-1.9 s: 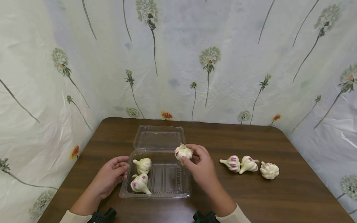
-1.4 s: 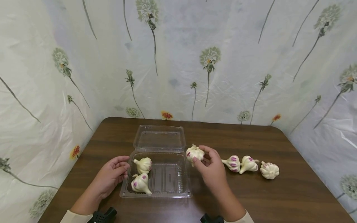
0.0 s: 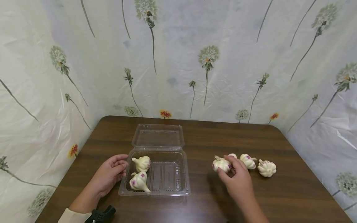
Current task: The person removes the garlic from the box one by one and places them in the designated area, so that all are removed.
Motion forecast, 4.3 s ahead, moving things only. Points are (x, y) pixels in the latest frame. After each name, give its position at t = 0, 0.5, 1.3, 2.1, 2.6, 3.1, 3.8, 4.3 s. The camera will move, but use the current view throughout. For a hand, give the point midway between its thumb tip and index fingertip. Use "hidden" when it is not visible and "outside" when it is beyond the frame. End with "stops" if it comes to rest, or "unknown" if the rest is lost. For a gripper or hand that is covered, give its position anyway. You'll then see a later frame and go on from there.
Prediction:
white garlic bulb with purple marks: (221, 165) (226, 172) (230, 177) stops
right hand: (226, 160) (230, 166) (232, 171) (234, 169) (235, 168) (234, 164) (208, 169) (185, 170)

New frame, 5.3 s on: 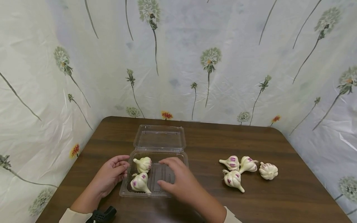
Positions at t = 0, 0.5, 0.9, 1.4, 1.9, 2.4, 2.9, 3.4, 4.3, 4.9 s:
white garlic bulb with purple marks: (140, 183) (140, 183) (140, 183) (140, 183) (140, 182) (140, 183) (141, 183) (141, 181) (146, 176) (154, 174)
right hand: (166, 170) (157, 171) (151, 172) (146, 174) (144, 178) (145, 180) (147, 181) (147, 179) (151, 172) (160, 171)

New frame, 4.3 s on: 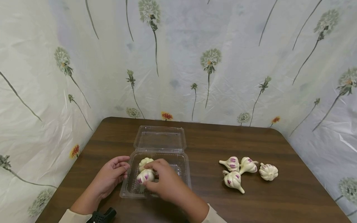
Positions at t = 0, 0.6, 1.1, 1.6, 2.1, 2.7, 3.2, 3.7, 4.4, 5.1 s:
white garlic bulb with purple marks: (146, 177) (154, 175) (162, 175) (172, 173) (181, 174) (192, 177) (203, 175) (219, 172) (235, 169) (248, 173)
right hand: (151, 173) (160, 171) (168, 172) (178, 172) (187, 173) (198, 175) (209, 173) (224, 170) (239, 166) (251, 168)

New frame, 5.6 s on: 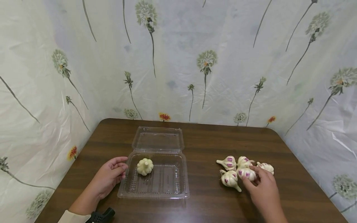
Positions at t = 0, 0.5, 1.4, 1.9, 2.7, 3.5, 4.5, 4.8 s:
right hand: (250, 169) (249, 170) (248, 171) (249, 170) (251, 169) (240, 165) (208, 165) (199, 164)

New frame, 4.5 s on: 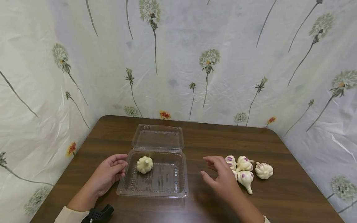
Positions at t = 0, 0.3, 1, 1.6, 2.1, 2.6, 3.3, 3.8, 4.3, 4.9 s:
right hand: (209, 164) (200, 163) (181, 162) (171, 160) (163, 158) (159, 156) (155, 158) (153, 163) (152, 166) (152, 168)

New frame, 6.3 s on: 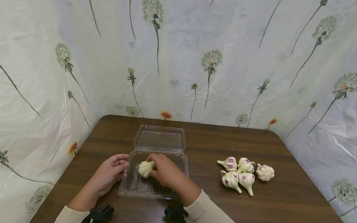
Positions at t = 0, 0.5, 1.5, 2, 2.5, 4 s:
cream-white garlic bulb: (146, 169) (146, 168) (147, 163) (149, 160) (154, 157) (178, 160)
right hand: (156, 166) (157, 164) (159, 160) (163, 158) (167, 156) (190, 160)

